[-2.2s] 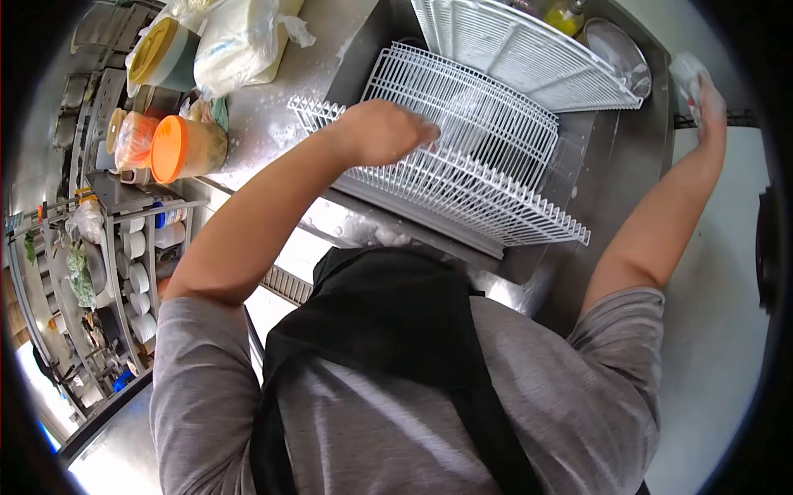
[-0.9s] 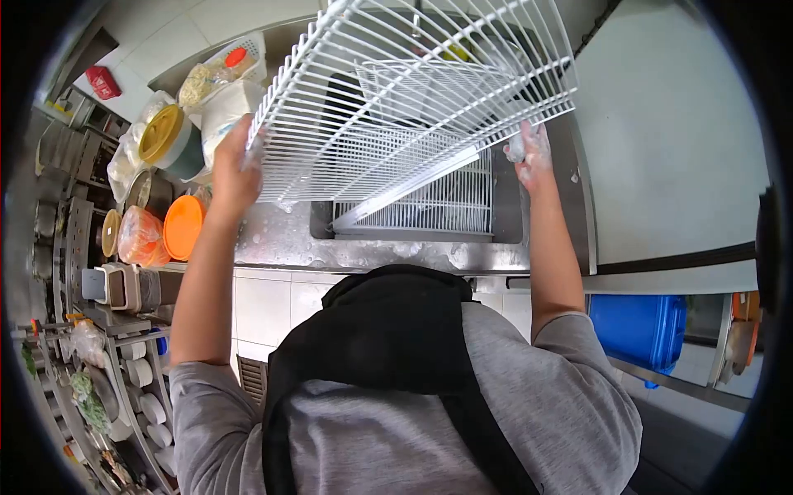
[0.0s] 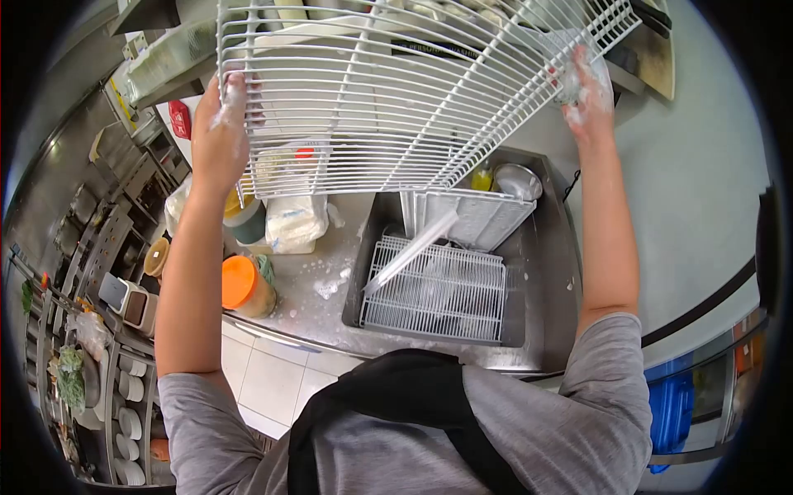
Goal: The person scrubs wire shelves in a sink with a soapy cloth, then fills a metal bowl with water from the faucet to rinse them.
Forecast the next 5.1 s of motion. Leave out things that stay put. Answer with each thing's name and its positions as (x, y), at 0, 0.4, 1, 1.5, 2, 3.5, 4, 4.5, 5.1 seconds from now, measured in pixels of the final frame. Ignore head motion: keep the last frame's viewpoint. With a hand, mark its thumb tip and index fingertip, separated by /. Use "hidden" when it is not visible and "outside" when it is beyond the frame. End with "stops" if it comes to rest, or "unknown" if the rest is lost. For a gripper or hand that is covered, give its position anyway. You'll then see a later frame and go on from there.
white wire shelf: (390, 93) (401, 96) (395, 166) (392, 180) (419, 204) (352, 249) (346, 247) (381, 252) (401, 257)
soapy cloth: (572, 74) (570, 72) (548, 73) (523, 52) (366, 69) (311, 159) (466, 181) (496, 160) (423, 160)
left hand: (236, 75)/(252, 79) (239, 110)/(265, 111) (279, 237)/(293, 237) (298, 254)/(311, 254) (338, 248)/(347, 252) (263, 227)/(278, 229) (236, 236)/(255, 234) (339, 180)/(317, 164) (359, 176)/(355, 174)
right hand: (579, 52)/(571, 45) (571, 46)/(560, 43) (521, 70)/(544, 68) (494, 62)/(506, 44) (338, 75)/(350, 49) (317, 161)/(314, 140) (464, 156)/(452, 154) (477, 139)/(472, 143) (398, 161)/(408, 143)

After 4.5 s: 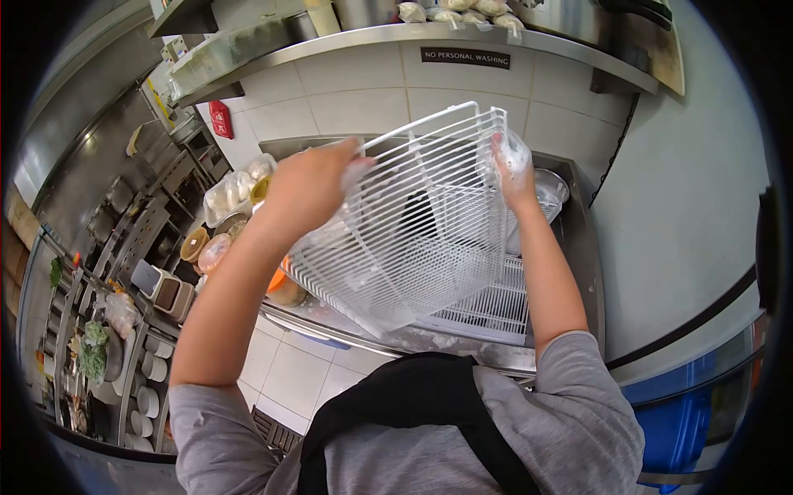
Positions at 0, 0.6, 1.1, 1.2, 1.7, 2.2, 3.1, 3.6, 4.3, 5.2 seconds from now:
white wire shelf: (403, 235) (420, 240) (405, 244) (406, 249) (403, 258) (390, 267) (407, 262) (442, 248) (484, 170) (399, 154)
soapy cloth: (511, 156) (440, 153) (376, 259) (389, 232) (485, 193) (468, 193) (513, 197) (546, 224) (444, 193) (507, 81)
left hand: (365, 167)/(348, 154) (385, 166)/(381, 164) (347, 218)/(351, 203) (343, 227)/(346, 214) (311, 255)/(312, 246) (291, 269)/(293, 258) (402, 224)/(391, 213) (416, 219)/(426, 208) (410, 166)/(410, 160) (331, 197)/(332, 188)
right hand: (492, 136)/(490, 141) (418, 154)/(426, 138) (374, 248)/(365, 234) (378, 237)/(373, 224) (469, 184)/(465, 183) (448, 196)/(456, 188) (514, 191)/(514, 183) (540, 212)/(552, 211) (442, 178)/(444, 163) (454, 73)/(455, 58)

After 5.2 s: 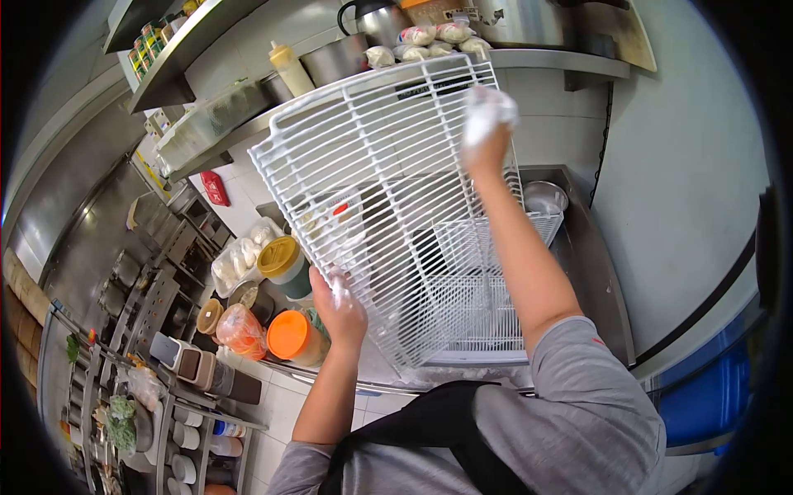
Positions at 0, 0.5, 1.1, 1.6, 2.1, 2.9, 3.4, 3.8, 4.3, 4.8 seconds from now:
white wire shelf: (396, 210) (374, 192) (335, 191) (354, 189) (349, 204) (453, 251) (462, 312) (458, 308) (453, 304) (461, 313)
soapy cloth: (487, 114) (354, 226) (468, 166) (514, 163) (506, 248) (530, 268) (486, 347) (413, 323) (455, 271) (437, 291)
left hand: (338, 266)/(338, 256) (310, 260)/(310, 251) (267, 268)/(269, 258) (273, 279)/(272, 263) (272, 273)/(275, 258) (335, 215)/(358, 207) (396, 291)/(394, 273) (390, 296)/(389, 292) stops
right hand: (434, 117)/(432, 101) (383, 194)/(378, 173) (439, 188)/(441, 171) (505, 154)/(515, 128) (505, 231)/(506, 224) (512, 268)/(510, 252) (482, 359)/(470, 342) (411, 322)/(403, 315) (450, 270)/(450, 272) (436, 290)/(435, 288)

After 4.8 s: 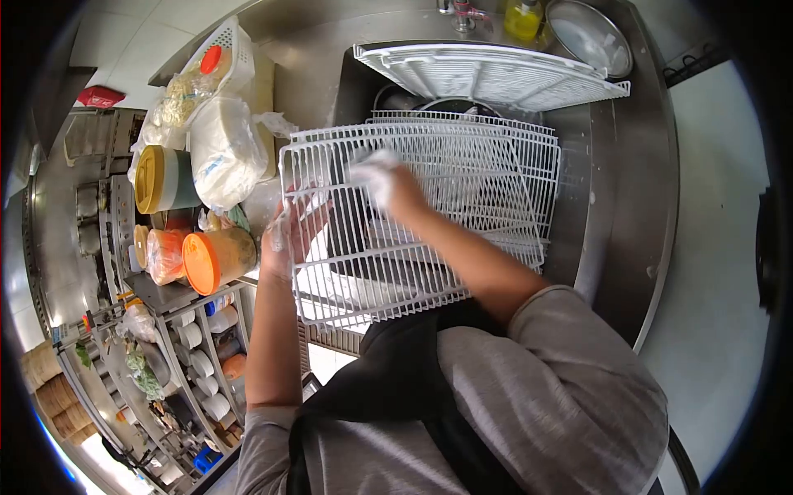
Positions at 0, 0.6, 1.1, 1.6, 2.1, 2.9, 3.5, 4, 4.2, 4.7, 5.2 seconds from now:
white wire shelf: (415, 217) (404, 226) (399, 223) (411, 233) (422, 230) (410, 230) (423, 254) (437, 287) (437, 286) (406, 424) outside
soapy cloth: (375, 174) (328, 169) (338, 327) (507, 218) (535, 241) (409, 134) (488, 288) (444, 367) (468, 353) outside hidden
left hand: (286, 202)/(297, 185) (246, 208)/(299, 184) (271, 202)/(302, 181) (300, 201)/(298, 175) (297, 194)/(300, 173) (309, 267)/(306, 240) (317, 277)/(310, 238) (343, 255)/(334, 210) (333, 229)/(321, 182) (155, 453)/(58, 295) unknown
right hand: (373, 174)/(371, 170) (327, 166)/(322, 158) (332, 319)/(321, 314) (489, 213)/(487, 207) (518, 241)/(517, 228) (407, 143)/(410, 146) (470, 279)/(465, 272) (423, 345)/(438, 325) (444, 321)/(466, 301) unknown

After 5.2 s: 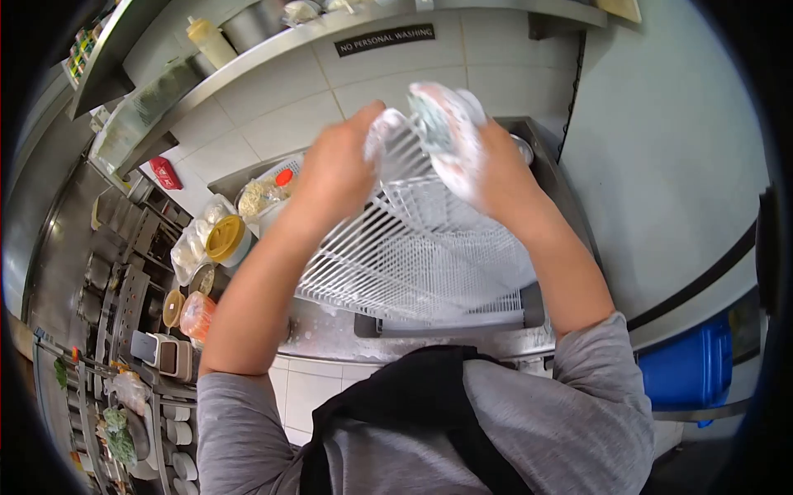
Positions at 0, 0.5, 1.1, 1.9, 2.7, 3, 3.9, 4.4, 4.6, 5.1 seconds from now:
white wire shelf: (409, 235) (372, 233) (395, 256) (418, 234) (386, 237) (388, 238) (409, 236) (400, 228) (393, 229) (392, 275)
soapy cloth: (444, 130) (522, 225) (504, 256) (476, 147) hidden hidden (509, 155) stops
left hand: (379, 138)/(381, 112) (284, 102)/(292, 114) (258, 191)/(274, 212) (346, 255)/(335, 270) (356, 255)/(333, 276) (366, 256)/(341, 276) (390, 255)/(365, 253) (360, 240)/(333, 240) (355, 237)/(330, 234) (376, 250)/(352, 242)
right hand: (432, 154)/(426, 89) (505, 228)/(510, 208) (499, 242)/(492, 237) (470, 148)/(470, 145) (461, 183)/(462, 180) (453, 187)/(458, 185) (422, 178)/(419, 180) (443, 194)/(436, 177) (454, 251)/(428, 230) (458, 268)/(452, 261)

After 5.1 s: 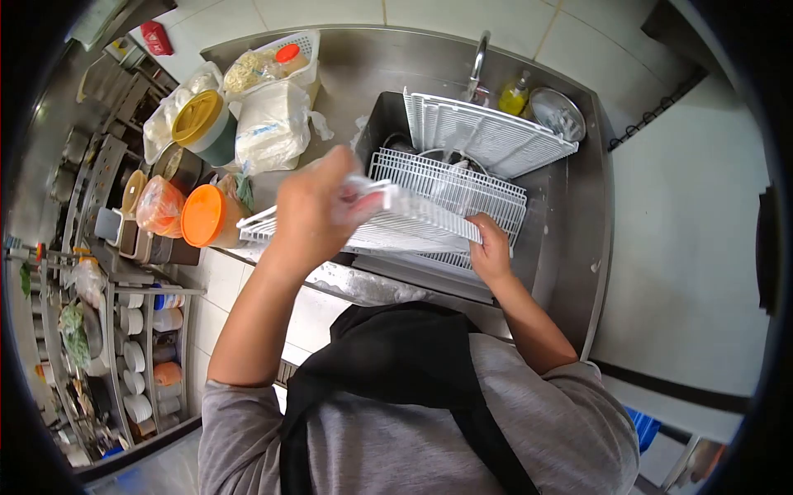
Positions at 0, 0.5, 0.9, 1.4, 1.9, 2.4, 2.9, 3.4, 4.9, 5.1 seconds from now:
white wire shelf: (390, 225) (397, 241) (433, 242) (408, 252) (437, 250) (428, 238) (431, 236) (446, 209) (438, 181) (438, 181)
metal bowl: (396, 144) (396, 144) (396, 144) (396, 144) (394, 140) (405, 145) (394, 114) (387, 74) (335, 88) (323, 103)
pair of white wire shelves: (483, 134) (483, 134) (483, 134) (483, 134) (483, 134) (483, 134) (483, 134) (483, 134) (481, 106) (476, 94)
left hand: (382, 197)/(350, 177) (476, 252)/(479, 236) (404, 215)/(399, 200) (386, 152)/(384, 156) (408, 151)/(408, 150) (398, 136)/(398, 137) (397, 129)/(399, 127) (364, 80)/(358, 78) (300, 99)/(296, 99) (286, 118)/(282, 117)
right hand: (469, 233)/(466, 222) (480, 273)/(477, 270) (505, 270)/(506, 258) (473, 268)/(476, 258) (525, 271)/(520, 261) (509, 254)/(505, 244) (498, 245)/(503, 237) (512, 181)/(518, 188) (540, 102)/(543, 95) (554, 85)/(556, 81)

